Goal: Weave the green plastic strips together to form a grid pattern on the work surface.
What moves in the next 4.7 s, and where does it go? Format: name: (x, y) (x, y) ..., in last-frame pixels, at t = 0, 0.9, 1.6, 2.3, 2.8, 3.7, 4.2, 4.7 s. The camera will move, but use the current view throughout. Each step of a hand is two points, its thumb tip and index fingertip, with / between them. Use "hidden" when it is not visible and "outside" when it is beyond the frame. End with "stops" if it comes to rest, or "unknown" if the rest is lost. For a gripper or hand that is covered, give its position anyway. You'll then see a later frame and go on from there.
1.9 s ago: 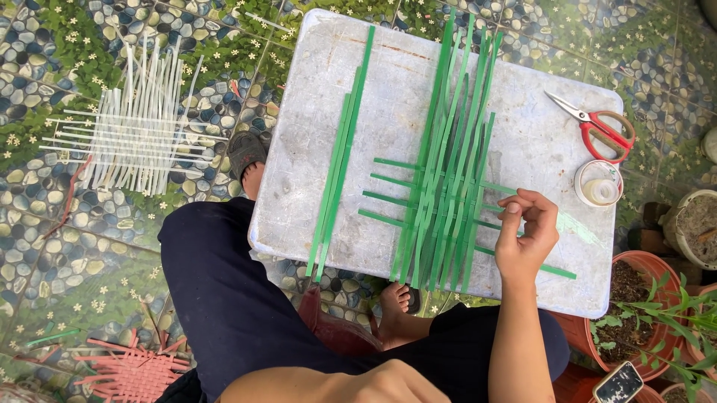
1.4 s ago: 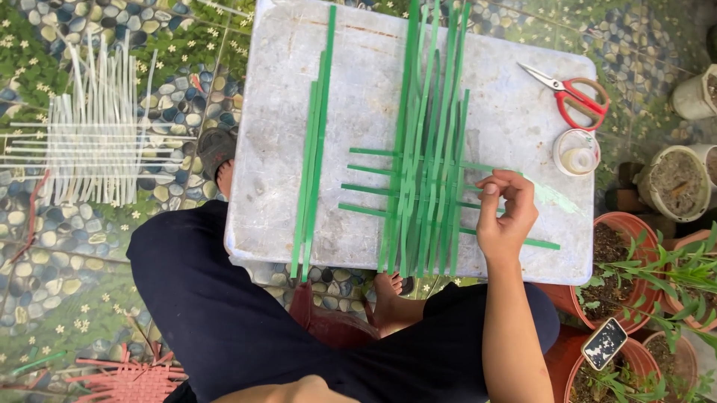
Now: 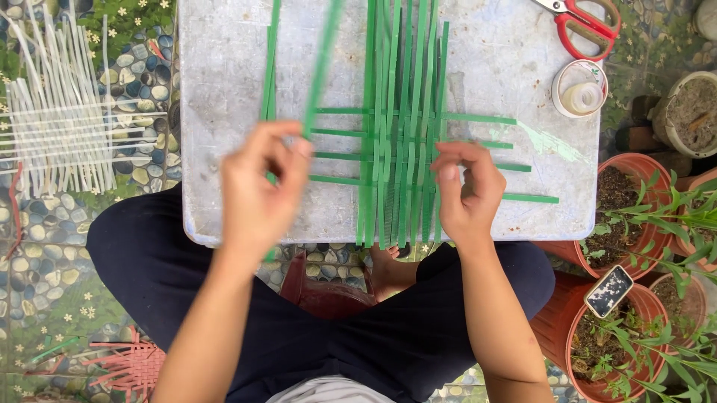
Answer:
long dark green plastic strip: (318, 78) (290, 115) stops
light green plastic strip: (272, 78) (238, 108) (249, 100) (259, 106) (249, 127) (247, 128) (250, 128) (262, 122)
light green plastic strip: (264, 112) (237, 133) (252, 135) stops
left hand: (305, 144)/(307, 130) (240, 143)/(228, 141) (239, 151)/(238, 150) (251, 148)/(243, 159) (242, 196)/(237, 205) (251, 187)/(238, 203) (254, 181)/(238, 203) (264, 176)/(253, 182)
right hand: (448, 163)/(440, 149) (280, 139)/(290, 117) (327, 167)/(313, 139) (487, 135)/(467, 132) (481, 134)/(463, 135) (476, 131)/(460, 132) (475, 129)/(458, 131) (467, 131)/(450, 134)

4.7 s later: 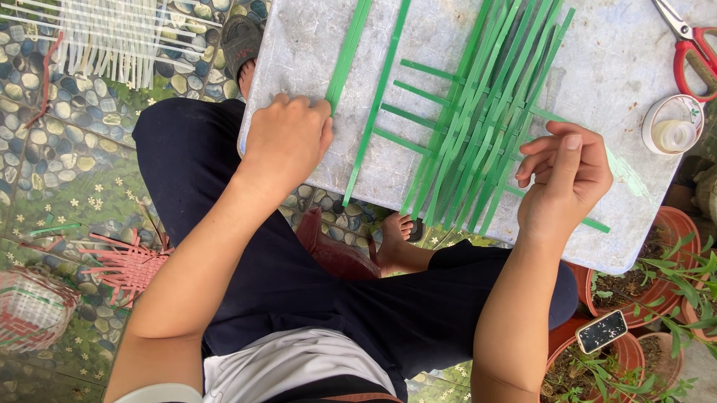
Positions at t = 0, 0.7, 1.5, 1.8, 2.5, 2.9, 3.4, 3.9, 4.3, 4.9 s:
light green plastic strip: (344, 63) (339, 62) (337, 64) (337, 63) (679, 148) outside (650, 81) (625, 86) (641, 94) (606, 94)
left hand: (328, 121)/(314, 124) (321, 108)/(305, 110) (317, 115)/(298, 117) (310, 111)/(301, 119) (487, 188)/(485, 190) (498, 163)/(504, 157) (505, 174)/(516, 128) (503, 174)/(516, 129) (505, 165)/(521, 129) (506, 163)/(522, 129)
right hand: (573, 134)/(548, 133) (576, 135)/(548, 133) (574, 135)/(545, 133) (576, 137)/(547, 133) (562, 165)/(531, 163) outside (633, 84)/(636, 84) (621, 87)/(617, 88) (636, 96)/(633, 95) (598, 104)/(609, 72)

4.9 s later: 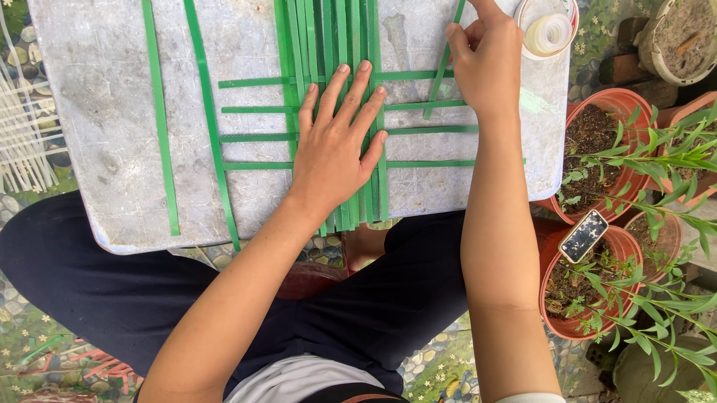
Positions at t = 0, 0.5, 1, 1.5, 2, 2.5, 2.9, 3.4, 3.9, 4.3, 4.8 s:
light green plastic strip: (458, 13) (456, 33) (457, 60) (439, 67) (424, 89) (405, 98) (405, 100) (405, 113) (402, 109) (401, 111) (394, 113)
right hand: (455, 28)/outside (453, 48)/(459, 34) (455, 34)/(464, 67) (428, 53)/(448, 69) (428, 50)/(436, 56) (406, 48)/(429, 73) (410, 41)/(423, 64) (408, 57)/(419, 67) (404, 96)/(397, 36) (397, 96)/(393, 51) (394, 86)/(391, 54)

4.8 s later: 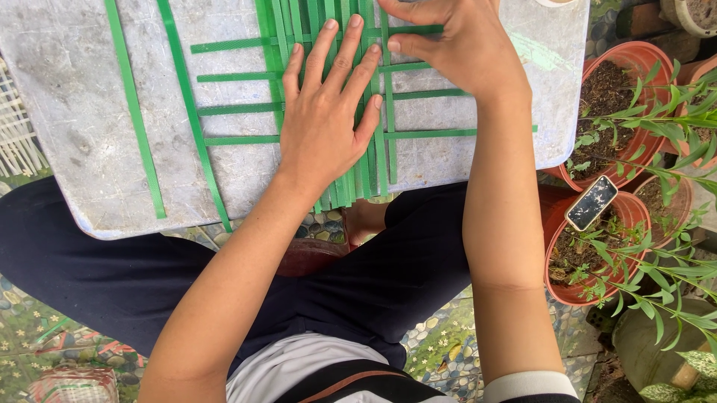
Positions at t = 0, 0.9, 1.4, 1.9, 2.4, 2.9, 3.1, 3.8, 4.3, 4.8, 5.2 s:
light green plastic strip: (388, 76) (382, 81) (363, 25) stops
light green plastic strip: (132, 92) (132, 92) (132, 92) (132, 92) (132, 92) (132, 92) (132, 92) (103, 37) (100, 36) (100, 34) outside
left hand: (378, 95)/(379, 47) (377, 106)/(379, 46) (398, 109)/(379, 48) (400, 110)/(381, 49) (399, 111)/(380, 50) (398, 110)/(376, 44) (373, 95)/(369, 46) (121, 107)/(108, 94) (105, 97)/(88, 79) (93, 91)/(90, 88) (135, 85)/(129, 72)
right hand: (387, 45)/(382, 5) (376, 50)/(381, 14) (479, 21)/(491, 36) (460, 110)/(467, 118) (559, 57)/(556, 67) (604, 10)/outside (399, 48)/outside (291, 97)/(299, 44) (291, 92)/(301, 39) (291, 93)/(300, 40) (287, 96)/(291, 38)

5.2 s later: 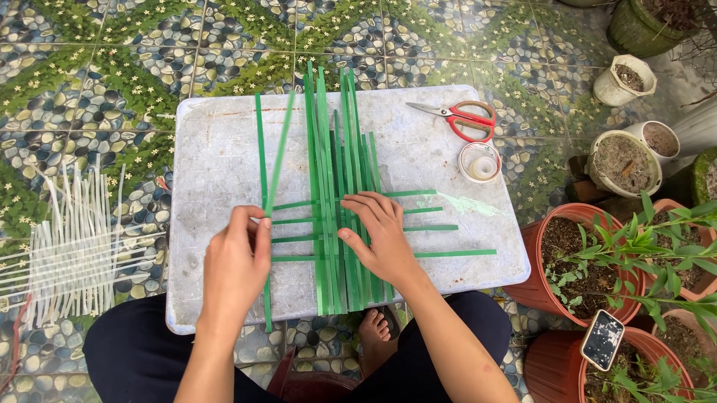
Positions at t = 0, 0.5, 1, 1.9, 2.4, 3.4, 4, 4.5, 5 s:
light green plastic strip: (276, 179) (368, 209) (385, 205) (385, 174) (391, 177) (396, 155) (361, 164) (379, 167) (360, 164)
left hand: (267, 225)/(264, 221) (338, 251)/(337, 243) (337, 255)/(332, 253) (336, 252)/(336, 252) (327, 255)/(327, 258) (358, 263)/(351, 255) (349, 269)/(348, 269) (353, 265)/(346, 268) (352, 270)/(357, 274)
right hand: (337, 231)/(340, 206) (354, 234)/(345, 229) (375, 224)/(372, 228) (354, 232)/(357, 232) (349, 238)/(355, 240) (378, 224)/(382, 227) (361, 234)/(364, 234) stops

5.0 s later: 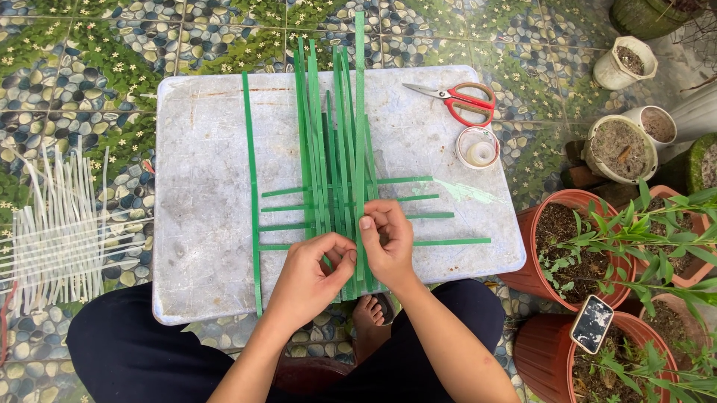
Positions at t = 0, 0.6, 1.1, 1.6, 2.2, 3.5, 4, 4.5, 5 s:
light green plastic strip: (360, 146) (352, 141) (350, 138) (343, 163) (361, 164) (361, 188) (358, 189) (355, 193) (348, 195)
left hand: (351, 257)/(357, 261) (345, 260)/(344, 262) (345, 260)/(346, 263) (346, 265)/(350, 266) (359, 263)/(362, 266) (360, 262)/(360, 264) (356, 267)/(356, 266) (357, 267)/(358, 267) (347, 274)/(346, 270)

